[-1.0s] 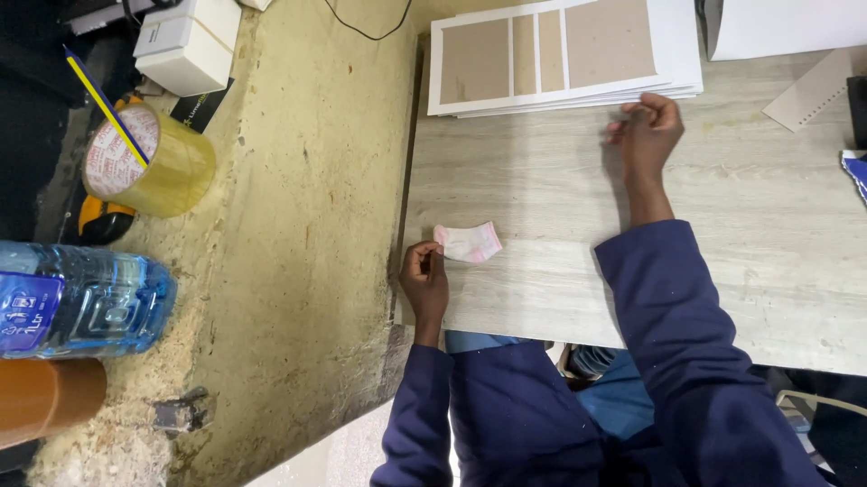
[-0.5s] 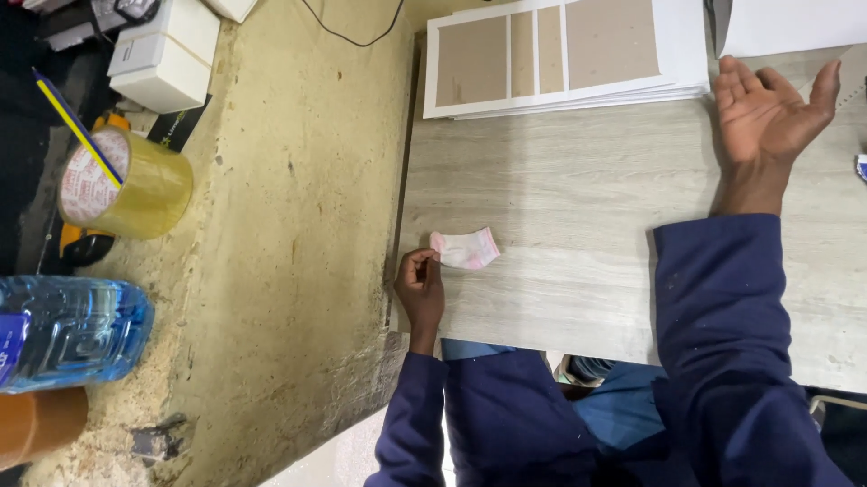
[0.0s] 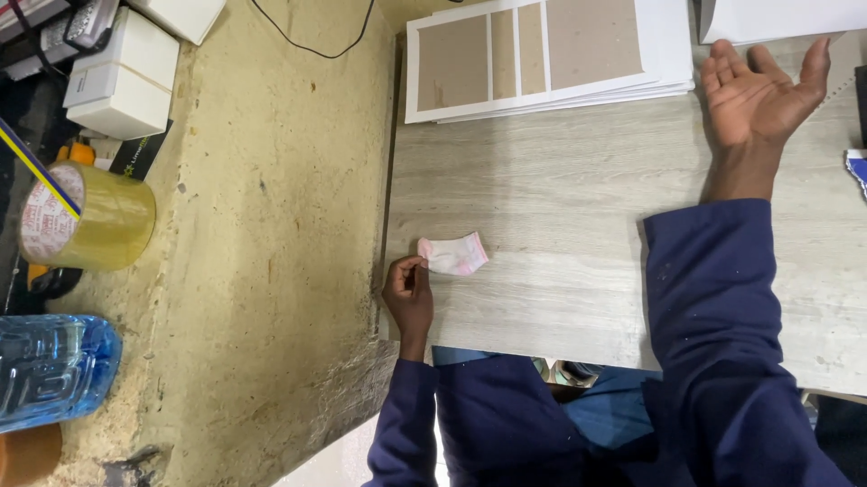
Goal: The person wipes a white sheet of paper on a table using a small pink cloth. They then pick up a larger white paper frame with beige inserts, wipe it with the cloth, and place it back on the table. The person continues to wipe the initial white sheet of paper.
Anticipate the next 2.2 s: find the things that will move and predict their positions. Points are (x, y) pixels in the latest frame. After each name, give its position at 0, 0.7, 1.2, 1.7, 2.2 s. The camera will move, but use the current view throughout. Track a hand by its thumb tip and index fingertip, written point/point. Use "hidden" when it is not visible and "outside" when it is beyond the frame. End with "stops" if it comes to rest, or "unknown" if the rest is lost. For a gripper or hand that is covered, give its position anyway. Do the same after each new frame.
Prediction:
small pink cloth: (454, 254) (452, 258) (454, 259) (430, 274) (419, 360)
folded white paper cover with beige insert: (786, 16) (798, 12) (807, 34) (595, 186) (517, 302)
left hand: (421, 264)/(422, 260) (419, 267)/(420, 263) (420, 268)/(423, 261) (396, 278)/(391, 278) (391, 348)/(387, 345)
right hand: (820, 44)/(765, 60) (841, 33)/(788, 27) (762, 58)/(745, 43) (582, 256)/(583, 261) (577, 359)/(556, 359)

